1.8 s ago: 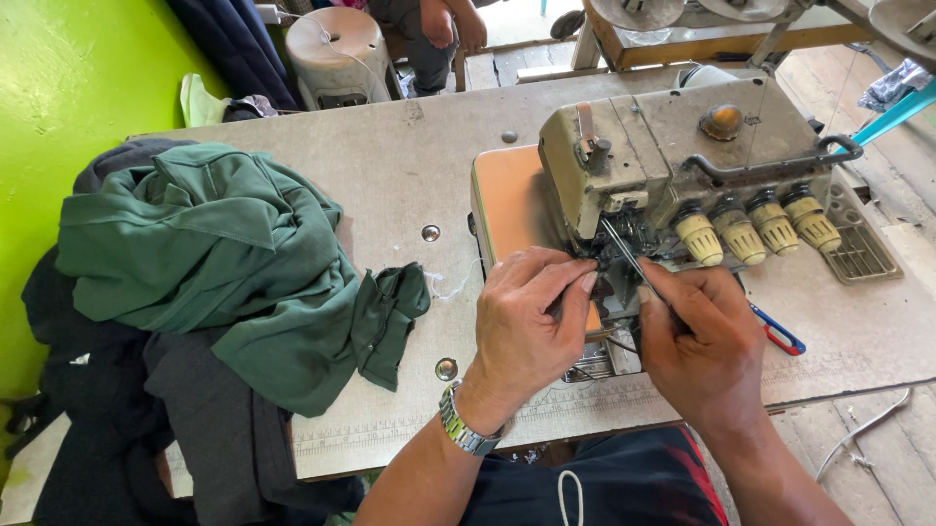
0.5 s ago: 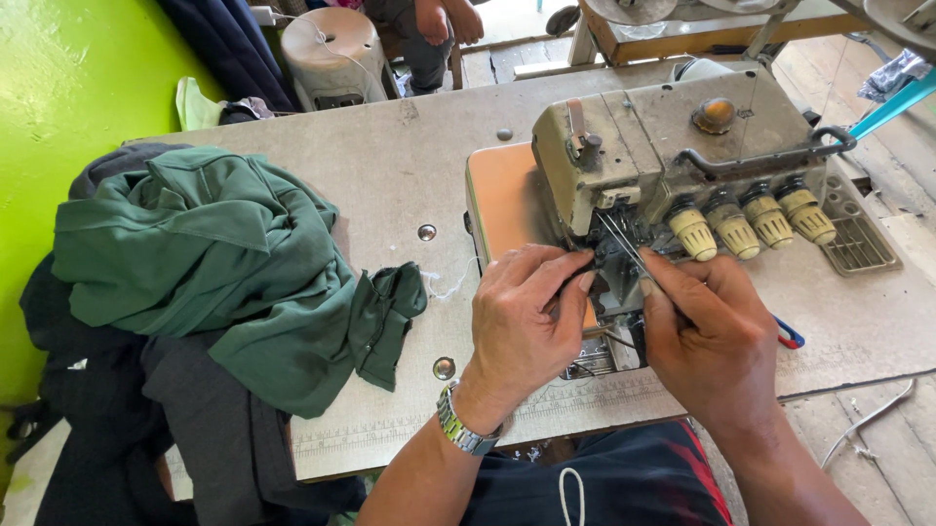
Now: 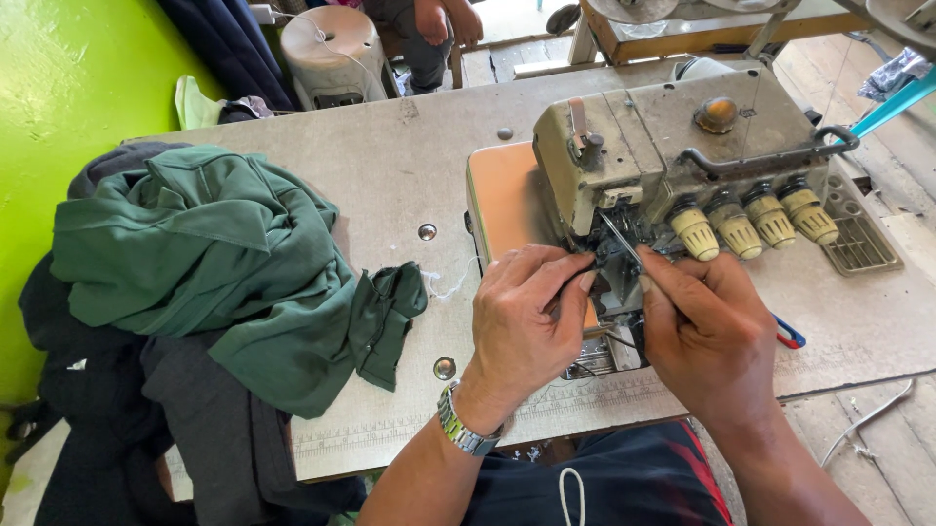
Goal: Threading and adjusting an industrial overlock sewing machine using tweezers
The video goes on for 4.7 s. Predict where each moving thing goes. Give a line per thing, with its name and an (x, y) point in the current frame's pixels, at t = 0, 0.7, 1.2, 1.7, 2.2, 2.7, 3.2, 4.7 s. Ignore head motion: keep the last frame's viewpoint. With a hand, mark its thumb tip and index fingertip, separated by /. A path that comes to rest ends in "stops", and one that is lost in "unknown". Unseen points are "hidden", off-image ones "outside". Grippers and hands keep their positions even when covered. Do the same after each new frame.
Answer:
metal tweezers: (626, 245) (625, 245) (625, 246) (625, 246) (625, 247) (646, 263) (646, 236) (637, 230)
right hand: (657, 279)/(648, 247) (658, 277)/(649, 248) (660, 279)/(649, 251) (661, 277)/(648, 252) (660, 273)/(645, 249) (668, 296)/(671, 260) (677, 252)/(664, 231) (671, 243)/(666, 234)

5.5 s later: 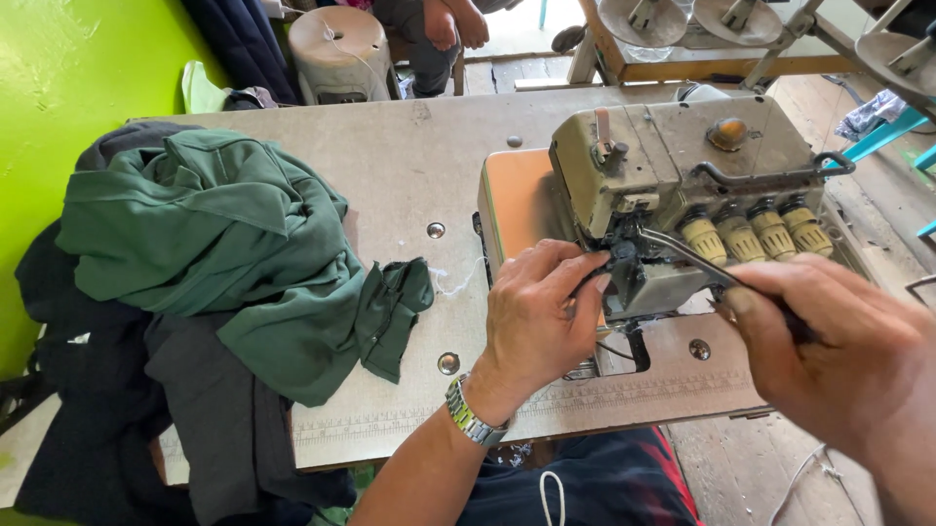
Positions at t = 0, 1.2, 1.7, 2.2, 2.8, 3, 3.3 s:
metal tweezers: (709, 269) (602, 284) (504, 291) (576, 276) (603, 279) (560, 303) (568, 309)
left hand: (599, 275)/(605, 258) (603, 316)/(618, 313) (502, 322)/(500, 248) (556, 305)/(565, 281) (596, 301)/(590, 271) (558, 321)/(557, 285) (565, 337)/(562, 293)
right hand: (735, 286)/(725, 285) (653, 405)/(628, 370) (657, 393)/(640, 379) (653, 396)/(636, 384) (658, 395)/(640, 386) (767, 348)/(757, 354) (792, 246)/(782, 228)

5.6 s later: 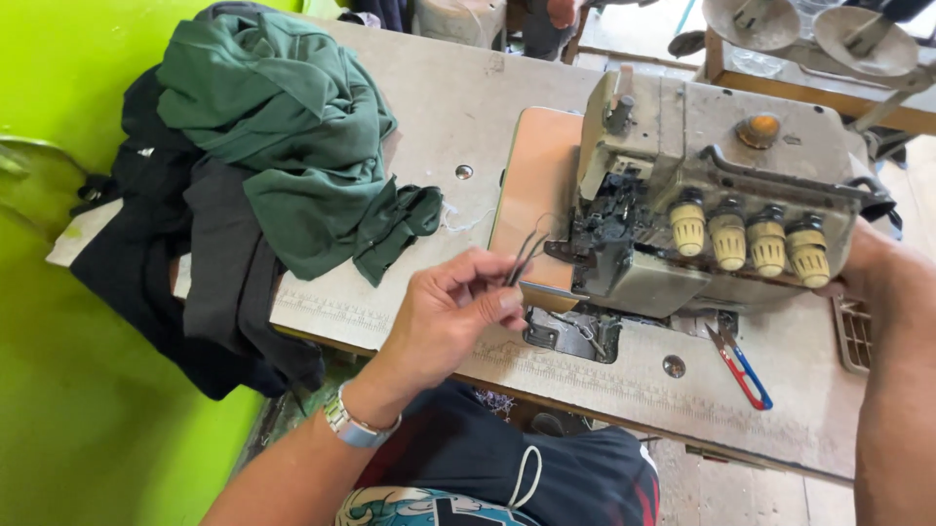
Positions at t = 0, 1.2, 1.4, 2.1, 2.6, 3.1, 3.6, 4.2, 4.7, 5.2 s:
metal tweezers: (521, 264) (635, 289) (633, 277) (631, 251) (629, 247) (631, 240) (626, 280) hidden hidden (663, 373)
left hand: (519, 296)/(525, 264) (500, 297)/(514, 286) (494, 293)/(507, 287) (483, 294)/(497, 288) (481, 291)/(494, 287) (481, 291)/(493, 286) (482, 292)/(495, 288) (582, 284)/(606, 289) (543, 373)/(559, 382) (583, 396)/(592, 403)

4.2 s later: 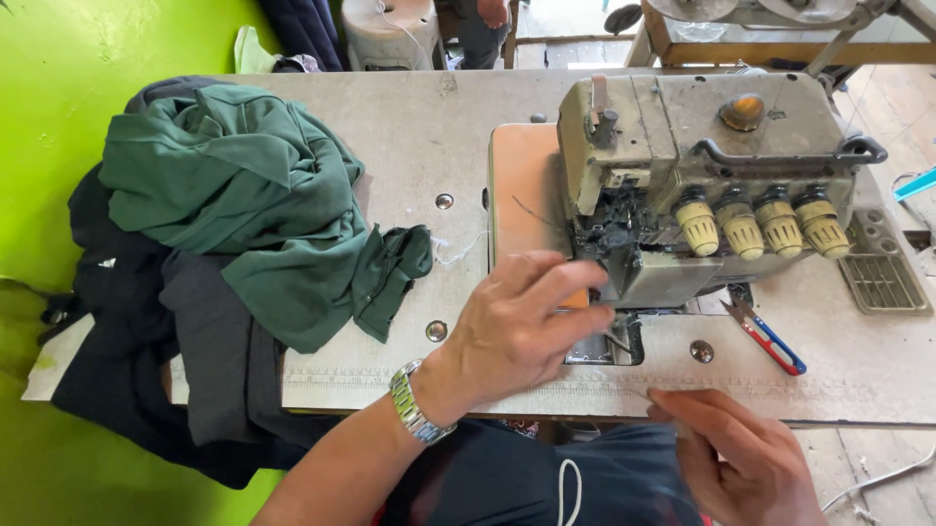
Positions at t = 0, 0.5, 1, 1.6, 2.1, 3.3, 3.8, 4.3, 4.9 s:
metal tweezers: hidden hidden (685, 373) (714, 369) (682, 387) (612, 369) (617, 367) (652, 342) (648, 264)
left hand: (585, 304)/(610, 304) (566, 402)/(584, 408) (609, 410)/(619, 414) (598, 380)/(617, 384) (609, 386)/(630, 384) (602, 371)/(624, 350) (597, 366)/(616, 343) (525, 327)/(541, 301) (523, 264)/(525, 238)
right hand: (684, 423)/(651, 398) (932, 320)/(902, 315) (686, 395)/(673, 374) (730, 383)/(668, 370) (682, 419)/(662, 384) (631, 394)/(624, 371) (630, 388)/(621, 368) (660, 353)/(646, 337) (674, 281)/(657, 271)

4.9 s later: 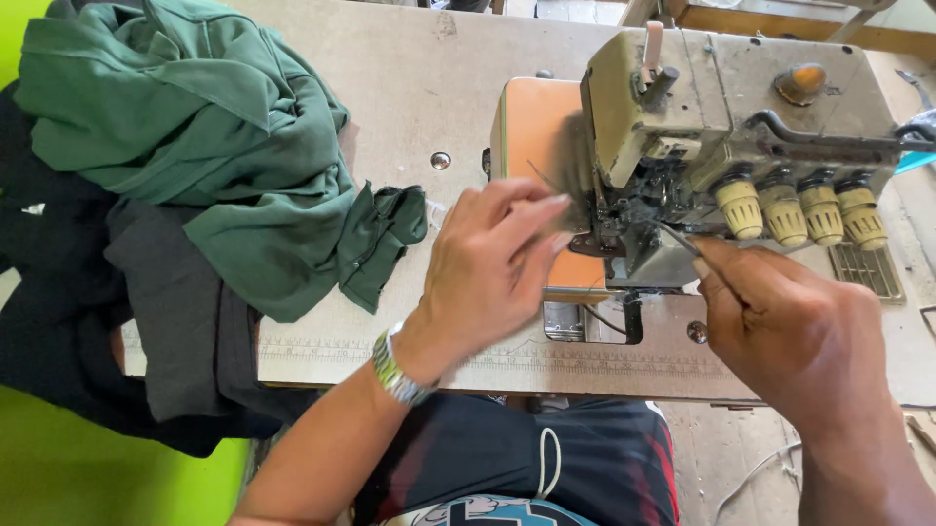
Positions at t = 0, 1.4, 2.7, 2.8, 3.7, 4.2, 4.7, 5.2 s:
metal tweezers: (687, 244) (681, 233) (671, 230) stops
left hand: (564, 237)/(565, 208) (583, 218)/(575, 221) (578, 220)/(615, 213) (586, 200)/(612, 197) (615, 204)/(602, 194) (569, 193)/(594, 191) (603, 199)/(612, 197) (606, 197)/(606, 205)
right hand: (715, 263)/(696, 252) (720, 251)/(698, 249) (701, 249)/(686, 235) (702, 251)/(685, 234) (703, 247)/(688, 230) stops

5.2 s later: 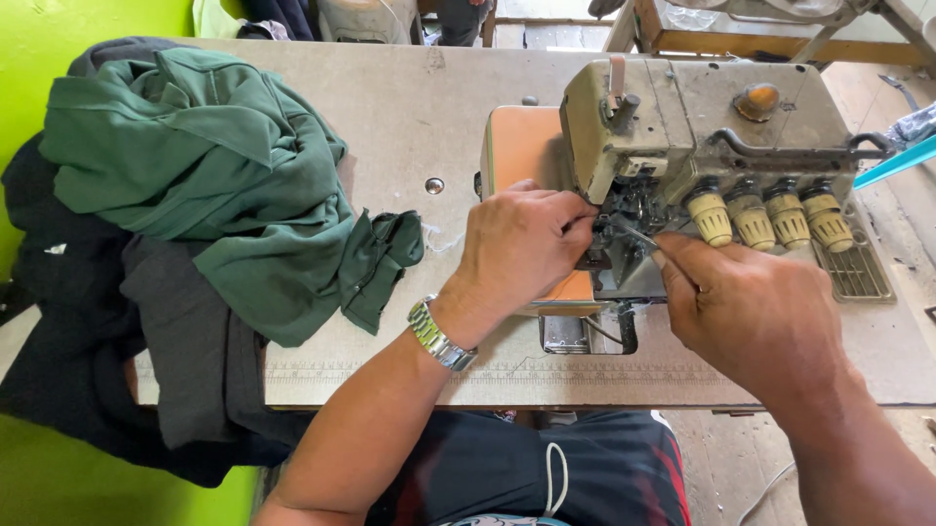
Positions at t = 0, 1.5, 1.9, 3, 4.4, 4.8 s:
metal tweezers: (645, 241) (674, 321) hidden hidden hidden hidden
left hand: (584, 214)/(585, 221) (402, 246)/(410, 245) (454, 280)/(450, 282) (541, 375)/(534, 390) (539, 391)/(542, 404) (499, 260)/(534, 260)
right hand: (675, 259)/(663, 238) (681, 337)/(669, 322) (929, 317)/(896, 358) (778, 183)/(764, 205) unknown

